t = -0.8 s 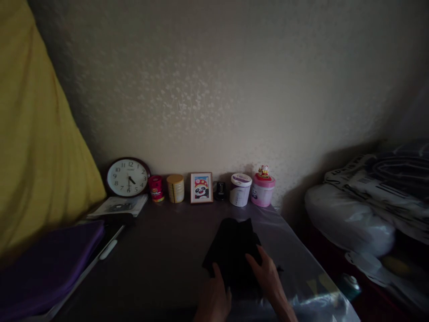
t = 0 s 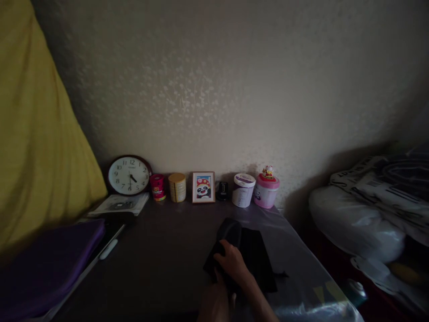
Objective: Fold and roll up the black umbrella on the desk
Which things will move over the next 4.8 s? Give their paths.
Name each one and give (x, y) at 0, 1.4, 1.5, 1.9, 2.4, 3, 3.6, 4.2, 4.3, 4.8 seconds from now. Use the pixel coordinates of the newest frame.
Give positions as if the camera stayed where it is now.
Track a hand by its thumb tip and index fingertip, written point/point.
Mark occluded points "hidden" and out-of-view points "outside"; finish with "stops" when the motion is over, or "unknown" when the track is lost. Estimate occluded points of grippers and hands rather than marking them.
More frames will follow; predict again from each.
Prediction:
left hand: (228, 295)/(219, 270) (223, 300)/(222, 266) (222, 297)/(221, 265) (224, 296)/(221, 264) (226, 294)/(221, 265) (223, 293)/(223, 266) (223, 297)/(218, 274) (233, 289)/(232, 269) (231, 290)/(231, 267) (225, 293)/(222, 264)
right hand: (219, 255)/(218, 242) (225, 228)/(222, 233) (227, 225)/(224, 227) (265, 236)/(263, 235) (259, 248)/(257, 245) (224, 235)/(225, 228) (219, 242)/(220, 234) (219, 251)/(212, 252) (223, 250)/(216, 251) (226, 230)/(221, 230)

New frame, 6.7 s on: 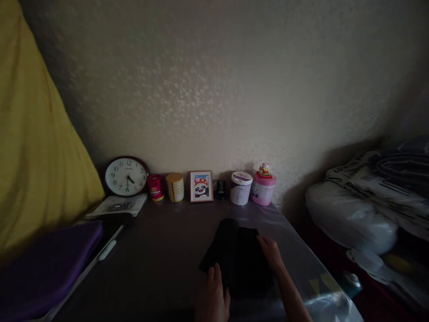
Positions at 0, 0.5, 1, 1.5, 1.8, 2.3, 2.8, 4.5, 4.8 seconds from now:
left hand: (222, 288)/(217, 265) (219, 290)/(216, 265) (218, 292)/(218, 270) (227, 287)/(225, 264) (222, 288)/(226, 260) (213, 288)/(223, 260) (212, 297)/(220, 256) (220, 294)/(215, 257) (222, 294)/(220, 258)
right hand: (257, 236)/(255, 244) (242, 223)/(239, 227) (221, 225)/(224, 223) (217, 232)/(215, 232) (221, 242)/(215, 242) (231, 220)/(228, 216) (232, 229)/(228, 223) (246, 294)/(243, 284) (265, 245)/(259, 245)

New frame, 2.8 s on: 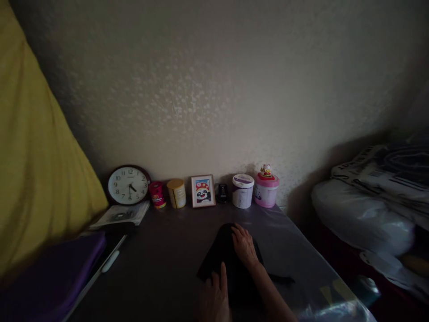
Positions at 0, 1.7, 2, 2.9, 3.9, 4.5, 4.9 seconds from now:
black folding umbrella: (230, 261) (238, 266) (243, 268) (239, 266) (236, 268) stops
left hand: (217, 308)/(223, 264) (224, 305)/(218, 265) (227, 305)/(224, 266) unknown
right hand: (235, 234)/(231, 228) (252, 304)/(249, 293) (270, 251)/(264, 251) (234, 230)/(233, 229) (220, 241)/(217, 239) (223, 234)/(218, 238) (226, 233)/(222, 231)

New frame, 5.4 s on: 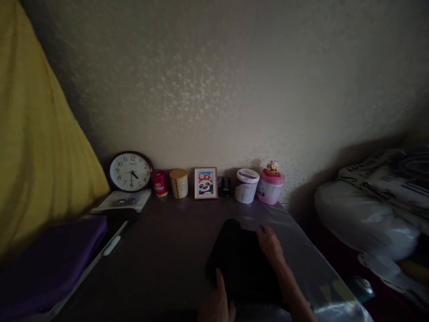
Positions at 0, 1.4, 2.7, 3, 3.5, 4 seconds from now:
left hand: (228, 303)/(217, 270) (218, 300)/(220, 274) (224, 296)/(229, 266) (220, 302)/(228, 265) (222, 307)/(227, 264) (224, 303)/(226, 263)
right hand: (258, 230)/(258, 225) (222, 238)/(222, 233) (225, 239)/(219, 239) (227, 223)/(222, 223) (233, 230)/(228, 226) (265, 244)/(262, 249)

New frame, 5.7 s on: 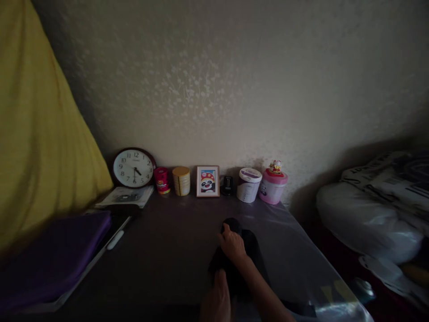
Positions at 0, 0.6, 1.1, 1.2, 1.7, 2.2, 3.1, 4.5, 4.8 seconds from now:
left hand: (220, 299)/(222, 271) (225, 301)/(228, 263) (226, 300)/(223, 265) (226, 300)/(223, 266) (223, 300)/(223, 265) (225, 294)/(222, 264) (224, 291)/(219, 266) (224, 297)/(221, 268) (225, 294)/(213, 261)
right hand: (220, 233)/(224, 225) (220, 244)/(215, 246) (229, 226)/(224, 225) (231, 221)/(226, 219) (230, 229)/(224, 227) (264, 241)/(260, 243) (257, 237)/(255, 242) (230, 225)/(232, 225) (228, 225)/(230, 225)

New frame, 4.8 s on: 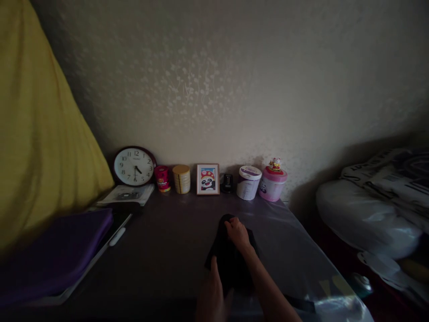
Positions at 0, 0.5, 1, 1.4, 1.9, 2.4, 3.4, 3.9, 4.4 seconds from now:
right hand: (228, 222)/(230, 222) (223, 235)/(218, 237) (230, 225)/(224, 221) (229, 243)/(223, 240) (261, 233)/(256, 235) (251, 234)/(249, 235) (228, 225)/(229, 223) (220, 231)/(220, 227) (218, 236)/(214, 234)

